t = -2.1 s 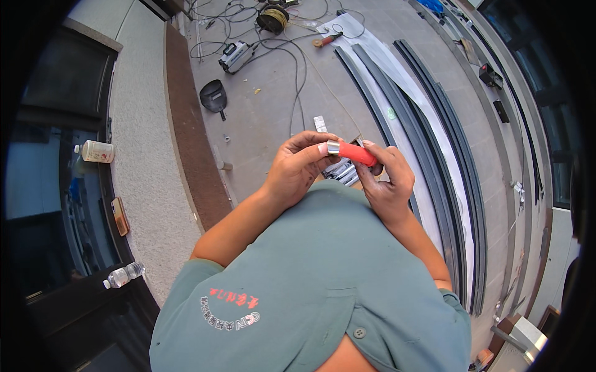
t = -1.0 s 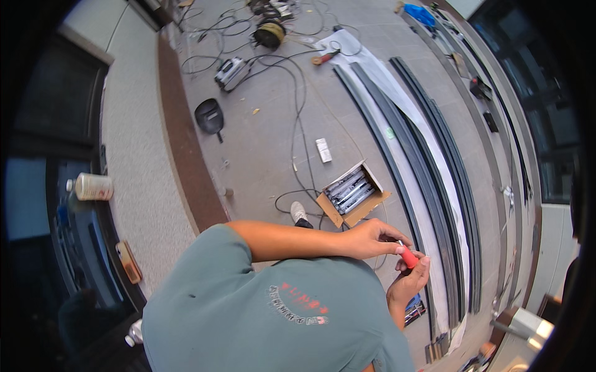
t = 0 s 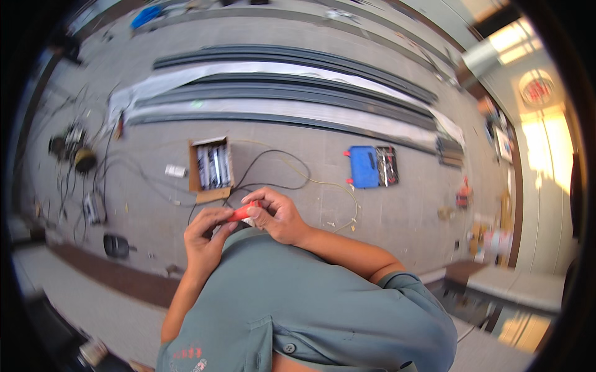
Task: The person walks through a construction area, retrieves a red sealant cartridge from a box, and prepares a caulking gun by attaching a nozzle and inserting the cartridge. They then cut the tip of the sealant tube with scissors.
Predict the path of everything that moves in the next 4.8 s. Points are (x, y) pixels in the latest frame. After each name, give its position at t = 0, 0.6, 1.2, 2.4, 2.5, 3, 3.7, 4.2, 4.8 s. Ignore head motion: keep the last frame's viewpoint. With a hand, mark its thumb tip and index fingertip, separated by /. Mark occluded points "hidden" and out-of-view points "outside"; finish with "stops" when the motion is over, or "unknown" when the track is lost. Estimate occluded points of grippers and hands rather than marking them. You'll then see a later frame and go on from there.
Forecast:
red nozzle with metal tip: (242, 213) (338, 216) (423, 222) (479, 211) (485, 211) (497, 216) (510, 200) (513, 182) (516, 176)
left hand: (234, 224)/(232, 213) (332, 210)/(334, 206) (423, 222)/(422, 218) (481, 205)/(478, 205) (488, 208)/(486, 208) (499, 211)/(497, 211) (511, 196)/(509, 196) (514, 180)/(513, 180) (516, 173)/(514, 173)
right hand: (252, 212)/(247, 204) (343, 222)/(342, 213) (423, 225)/(421, 218) (482, 210)/(479, 209) (484, 213)/(481, 212) (495, 217)/(496, 216) (510, 200)/(511, 200) (514, 184)/(513, 183) (517, 176)/(516, 176)

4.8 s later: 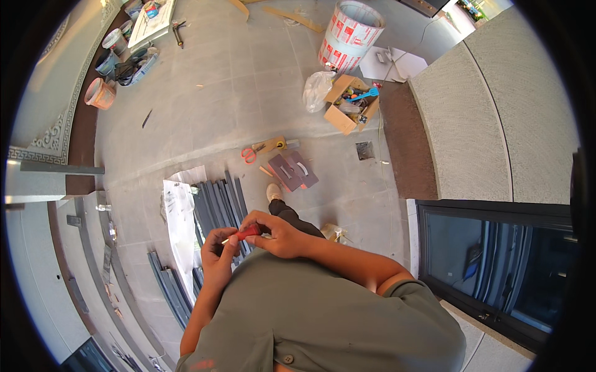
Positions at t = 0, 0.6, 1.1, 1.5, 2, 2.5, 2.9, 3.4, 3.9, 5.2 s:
red nozzle with metal tip: (246, 233) (218, 108) (167, 43) (126, 47) (93, 73) (61, 127) (55, 159) (54, 177) (62, 146) (182, 29)
left hand: (234, 236)/(235, 232) (205, 110)/(208, 109) (154, 46)/(162, 46) (117, 53)/(122, 52) (87, 78)/(89, 79) (60, 133)/(63, 134) (55, 167)/(57, 165) (54, 171)/(56, 171) (63, 135)/(64, 139) (177, 21)/(187, 25)
right hand: (247, 239)/(244, 232) (224, 111)/(218, 108) (172, 36)/(172, 46) (133, 44)/(131, 45) (99, 66)/(95, 73) (61, 119)/(60, 125) (54, 152)/(56, 159) (53, 177)/(56, 182) (59, 154)/(64, 155) (176, 34)/(185, 33)

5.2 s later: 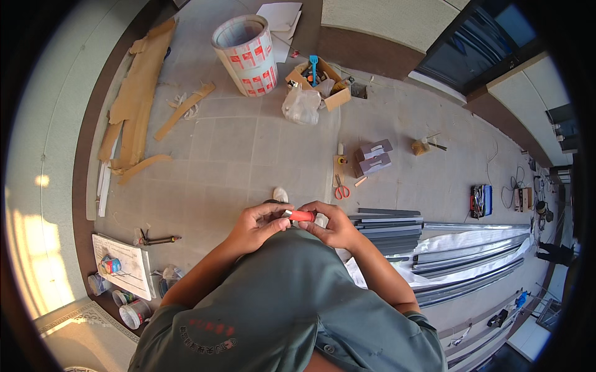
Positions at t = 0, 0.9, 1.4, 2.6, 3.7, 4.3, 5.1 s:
red nozzle with metal tip: (300, 216) (266, 51) (264, 101) hidden hidden hidden hidden
small clear plastic bag: (325, 87) (325, 87) (325, 87) (307, 66) (320, 82) stops
left hand: (287, 221)/(292, 208) (272, 52)/(271, 58) (276, 101)/(262, 107) (250, 93)/(242, 89) (257, 94)/(245, 91) (262, 85)/(254, 93) (330, 158)/(333, 162)
right hand: (303, 225)/(302, 213) (317, 87)/(317, 93) (343, 96)/(345, 101) (301, 66)/(304, 69) (325, 83)/(327, 83) (348, 150)/(354, 156) (324, 70)/(326, 74)

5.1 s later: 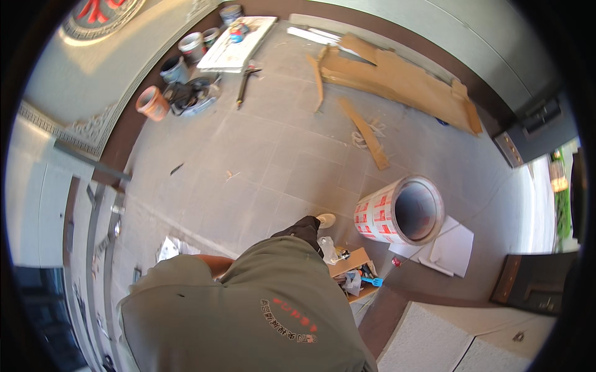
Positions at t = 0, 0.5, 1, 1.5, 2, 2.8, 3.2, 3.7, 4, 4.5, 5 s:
red nozzle with metal tip: hidden hidden hidden (161, 229) (158, 173) hidden hidden hidden hidden (169, 182) (166, 179)
left hand: (243, 271)/(240, 272) (225, 281)/(224, 284) (180, 246)/(179, 249) (164, 226)/(164, 231) (161, 168)/(161, 175) (153, 121)/(157, 127) (185, 135)/(193, 140) (182, 140)/(186, 146) (161, 160)/(166, 164) (164, 182)/(172, 180) (160, 176)/(171, 176)
right hand: (346, 293)/(343, 293) (331, 284)/(331, 285) (286, 235)/(292, 236) (259, 181)/(266, 181) (245, 102)/(250, 104) (234, 69)/(237, 72) (225, 63)/(226, 65) (212, 82)/(214, 84) (200, 93)/(203, 95) (180, 103)/(182, 104) (149, 125)/(151, 125)

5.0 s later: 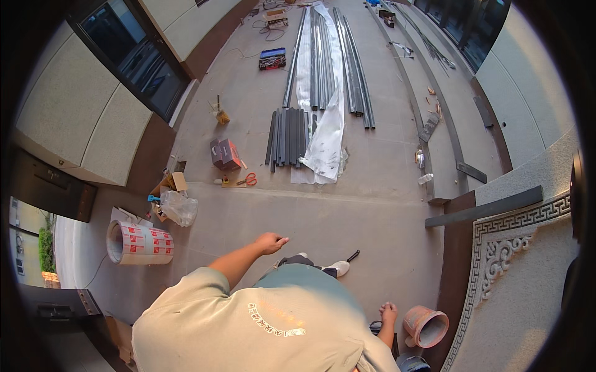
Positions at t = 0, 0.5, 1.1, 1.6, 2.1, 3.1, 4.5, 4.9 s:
red nozzle with metal tip: (280, 239) (257, 241) (246, 287) (213, 264) (167, 230) hidden (137, 131) (121, 124)
red nozzle with yellow base: (225, 180) (225, 180) (225, 180) (225, 180) (225, 180) (230, 182) (133, 111) (117, 103)
left hand: (287, 239)/(280, 244) (261, 242)/(255, 246) (253, 290)/(247, 289) (218, 264)/(215, 268) (172, 226)/(169, 235) (149, 232)/(146, 236) (146, 128)/(141, 116) (130, 121)/(123, 107)
right hand: (387, 303)/(387, 303) (329, 347)/(331, 346) (324, 348)/(326, 346) (324, 327)/(323, 328) (257, 201)/(262, 201) (234, 186)/(238, 187) (150, 116)/(151, 123) (130, 111)/(133, 111)

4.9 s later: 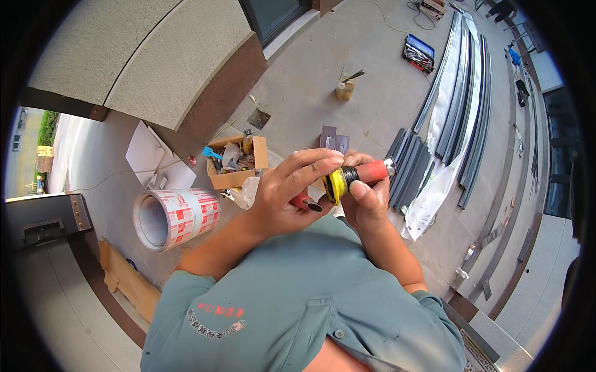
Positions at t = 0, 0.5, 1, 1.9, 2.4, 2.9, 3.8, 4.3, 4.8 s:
red nozzle with metal tip: (305, 202) (299, 193) (259, 234) (252, 261) (260, 252) (275, 226) (315, 270) (338, 320) (333, 350)
red nozzle with yellow base: (358, 176) (354, 171) (332, 160) (319, 182) (318, 181) (318, 181) (318, 181) hidden hidden
left hand: (330, 197)/(340, 159) (327, 195)/(317, 151) (268, 232)/(263, 234) (258, 260)/(255, 263) (266, 250)/(263, 252) (281, 227)/(277, 227) (315, 280)/(310, 265) (338, 325)/(337, 317) (332, 351)/(331, 348)
right hand: (354, 188)/(347, 166) (331, 192)/(340, 165) (333, 171)/(334, 172) (319, 189)/(321, 186) (323, 215)/(327, 212) (335, 284)/(339, 284) (251, 321)/(251, 321) (276, 350)/(275, 348) (283, 354)/(285, 354)

